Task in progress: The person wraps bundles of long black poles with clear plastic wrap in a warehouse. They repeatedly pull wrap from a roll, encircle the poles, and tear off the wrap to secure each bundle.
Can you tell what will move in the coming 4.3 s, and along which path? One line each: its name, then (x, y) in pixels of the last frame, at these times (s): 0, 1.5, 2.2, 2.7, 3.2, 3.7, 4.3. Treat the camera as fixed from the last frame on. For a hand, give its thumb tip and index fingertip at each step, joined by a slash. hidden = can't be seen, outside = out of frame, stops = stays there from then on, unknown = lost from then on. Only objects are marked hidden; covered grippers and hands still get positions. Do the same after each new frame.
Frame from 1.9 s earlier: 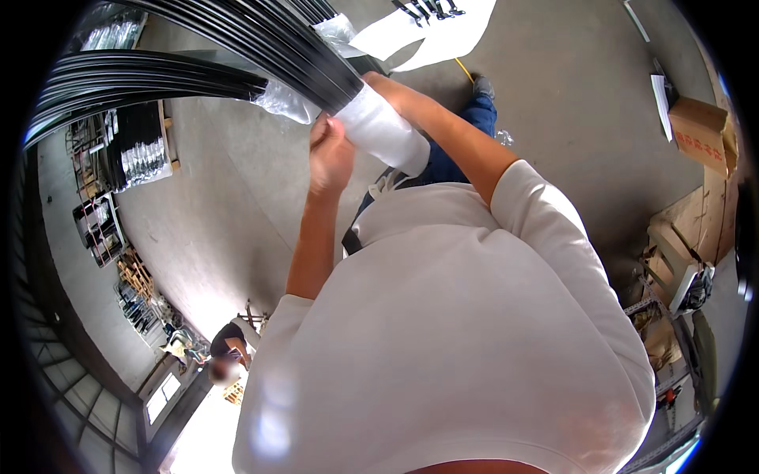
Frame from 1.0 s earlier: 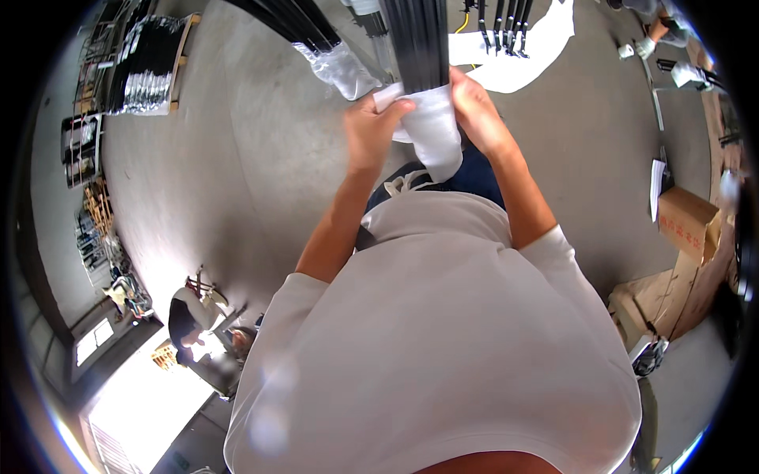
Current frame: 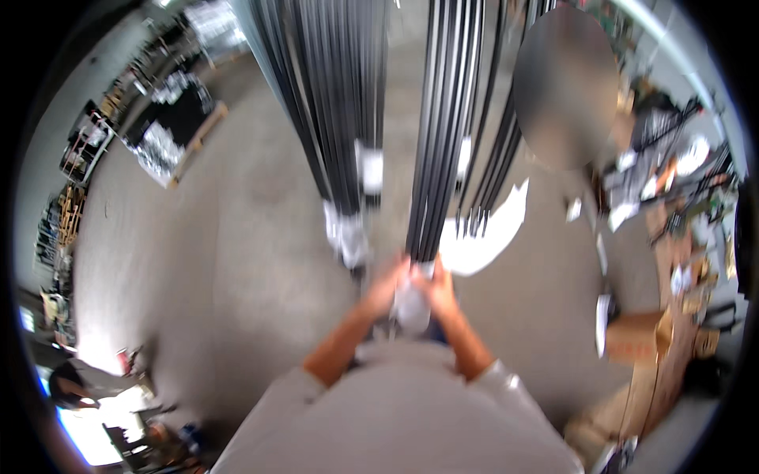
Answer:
bundle of black poles: (444, 136) (469, 108) (434, 204) (444, 211) (466, 201) (472, 207) (475, 195)
white foam end wrap: (412, 302) hidden (408, 311) (403, 322) (419, 327) (432, 319) (431, 308)
roll of clear plastic wrap: hidden outside (444, 280) (448, 287) (458, 289) (472, 284) (475, 281)
left hand: (401, 263)/(409, 256) (406, 238)/(415, 247) (391, 243)/(402, 250) (416, 287)/(420, 265) (426, 274)/(432, 275) (443, 276)/(449, 267) (437, 271)/(443, 267)
right hand: (410, 272)/(417, 252) outside (481, 261)/(430, 248) (477, 281)/(448, 258) (473, 298)/(467, 263) (498, 288)/(480, 261) (497, 282)/(481, 259)

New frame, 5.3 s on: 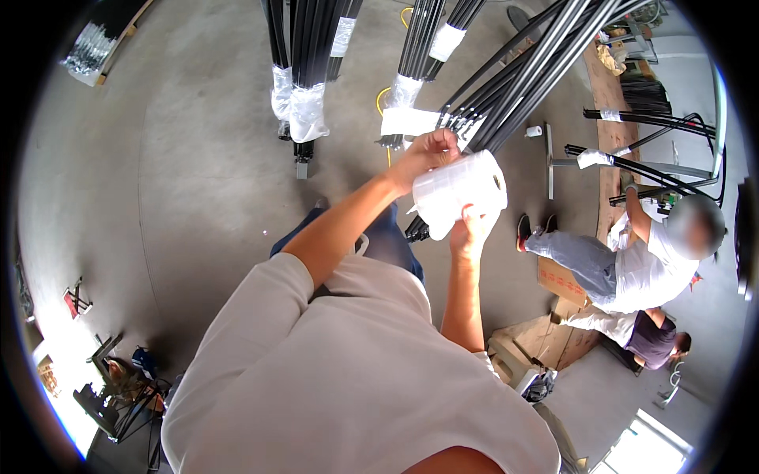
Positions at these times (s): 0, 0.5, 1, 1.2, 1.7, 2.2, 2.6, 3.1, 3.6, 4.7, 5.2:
bundle of black poles: (543, 73) (546, 96) (468, 112) (453, 120) (451, 107) (452, 120) (437, 131) (450, 137) (450, 135) (406, 122) (425, 124)
white foam end wrap: (436, 223) (412, 217) (421, 222) (423, 228) (423, 235) (425, 239) (416, 238) (429, 217) (429, 217) (429, 217) (391, 254)
roll of clear plastic wrap: (463, 190) (459, 203) (492, 201) (474, 142) (359, 160) (374, 180) (336, 211) (418, 257) (453, 257) (306, 224) (318, 264)
left hand: (457, 155)/(454, 153) (443, 173)/(458, 168) (415, 181)/(419, 189) (409, 178)/(416, 184) (405, 194)/(404, 197) (404, 207)/(353, 160) (377, 232)/(310, 199) (434, 284)/(389, 250) (447, 168)/(441, 163) (328, 262)/(299, 204) (316, 300)/(311, 234)
right hand: (463, 209)/(488, 174) (476, 222)/(486, 179) (489, 206)/(505, 164) (456, 150)/(457, 124) (383, 154)/(368, 118) (394, 178)/(371, 132) (409, 205)/(389, 170) (419, 295)/(430, 232) (461, 279)/(460, 227) (366, 207)/(324, 183) (415, 239)/(354, 191)

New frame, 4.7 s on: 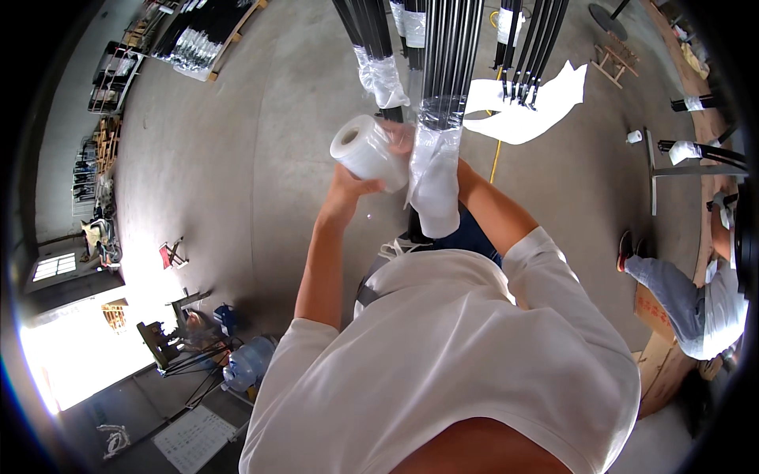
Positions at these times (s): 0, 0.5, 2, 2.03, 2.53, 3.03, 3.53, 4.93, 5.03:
bundle of black poles: (448, 69) (462, 66) (474, 44) (472, 45) (458, 32) outside hidden hidden hidden
white foam end wrap: (435, 180) (441, 181) (440, 161) (440, 152) (440, 132) (440, 100) (462, 82) stops
roll of clear plastic wrap: (370, 154) (370, 180) (457, 225) (451, 217) (409, 184) (429, 158) outside hidden hidden
left hand: (383, 183)/(370, 143) (357, 199)/(374, 162) (432, 263)/(482, 206) (427, 249)/(475, 196) (409, 212)/(419, 163) (430, 189)/(433, 137) (605, 14)/outside unknown
right hand: (417, 136)/(389, 124) (453, 156)/(409, 125) (453, 89)/(423, 132) (444, 86)/(425, 130) (435, 102)/(448, 80) (466, 93)/(456, 86) unknown

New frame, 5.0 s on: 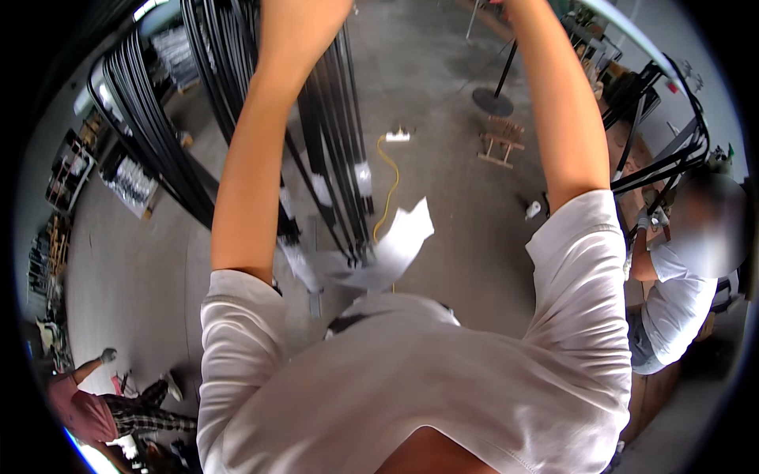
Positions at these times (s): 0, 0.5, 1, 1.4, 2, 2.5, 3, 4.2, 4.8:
bundle of black poles: (228, 83) (228, 83) (228, 83) (228, 83) (228, 83) (228, 83) (228, 83) (212, 125) (241, 205)
white foam end wrap: (299, 261) (299, 261) (299, 261) (299, 261) (299, 261) (299, 261) (299, 261) (294, 314) (280, 264)
white foam sheet: (397, 249) (370, 274) (387, 263) (405, 293) (385, 289) (279, 188) (162, 147) (194, 77) (233, 112)
white foam sheet: (338, 265) (338, 265) (361, 273) (393, 248) (365, 256) stops
left hand: outside (327, 272)/(325, 252) (345, 266)/(342, 257) (345, 265)/(338, 256) (378, 295)/(377, 281) (269, 191)/(271, 182) (113, 107)/(104, 76) (173, 39)/(168, 24) (279, 231)/(281, 215)
right hand: outside (390, 245)/(385, 238) (404, 236)/(408, 217) (445, 273)/(443, 270) (377, 266)/(374, 261) (316, 194)/(347, 114) (192, 104)/(239, 55) (183, 72)/(190, 89) (312, 174)/(304, 176)

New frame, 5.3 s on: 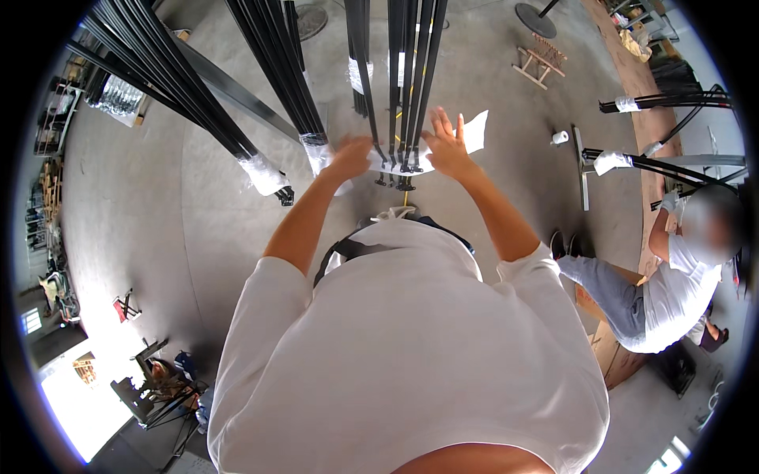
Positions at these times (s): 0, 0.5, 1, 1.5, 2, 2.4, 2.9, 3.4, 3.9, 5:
white foam sheet: (425, 156) (428, 171) (427, 187) (433, 189) (441, 202) (436, 208) (438, 206) (437, 198) stops
bundle of black poles: (406, 77) (406, 77) (407, 114) (400, 115) (401, 116) (393, 122) (392, 116) (392, 106) (395, 108) (399, 118)
left hand: (366, 160)/(376, 141) (367, 151)/(367, 152) (362, 168)/(373, 165) (378, 183)/(389, 165) (376, 187)/(386, 173) (399, 186)/(408, 175) (389, 192)/(405, 179) (386, 192)/(403, 179) (365, 196)/(382, 173) (369, 177)/(376, 171)
right hand: (432, 150)/(422, 133) (416, 160)/(410, 146) (391, 152)/(382, 151) (402, 171)/(388, 152) (416, 188)/(418, 187) (409, 192)/(411, 190) (408, 195)/(410, 195) (413, 190)/(413, 189) (417, 182)/(416, 184) (391, 172)/(395, 157)

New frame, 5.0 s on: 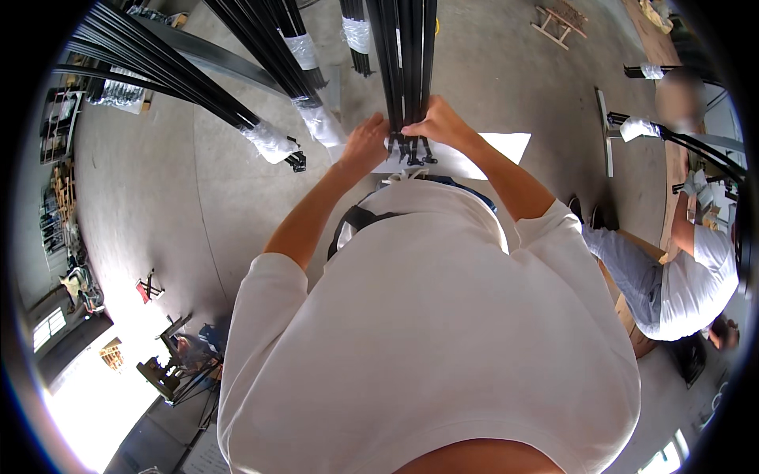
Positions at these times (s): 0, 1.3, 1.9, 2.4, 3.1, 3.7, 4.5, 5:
bundle of black poles: (403, 71) (411, 92) (422, 103) (449, 95) (447, 99) (444, 93) (410, 82) (419, 86)
left hand: (382, 138)/(388, 131) (377, 134)/(380, 126) (409, 149)/(403, 132) (420, 146)/(414, 137) (430, 125)/(427, 114) (392, 155)/(396, 148) (391, 139)/(386, 144) (428, 151)/(415, 130)
right hand: (404, 131)/(408, 115) (430, 135)/(431, 136) (410, 137)/(413, 129) (429, 141)/(425, 131) (440, 142)/(435, 128) (415, 101)/(390, 115) (422, 117)/(410, 122) (450, 148)/(424, 132)

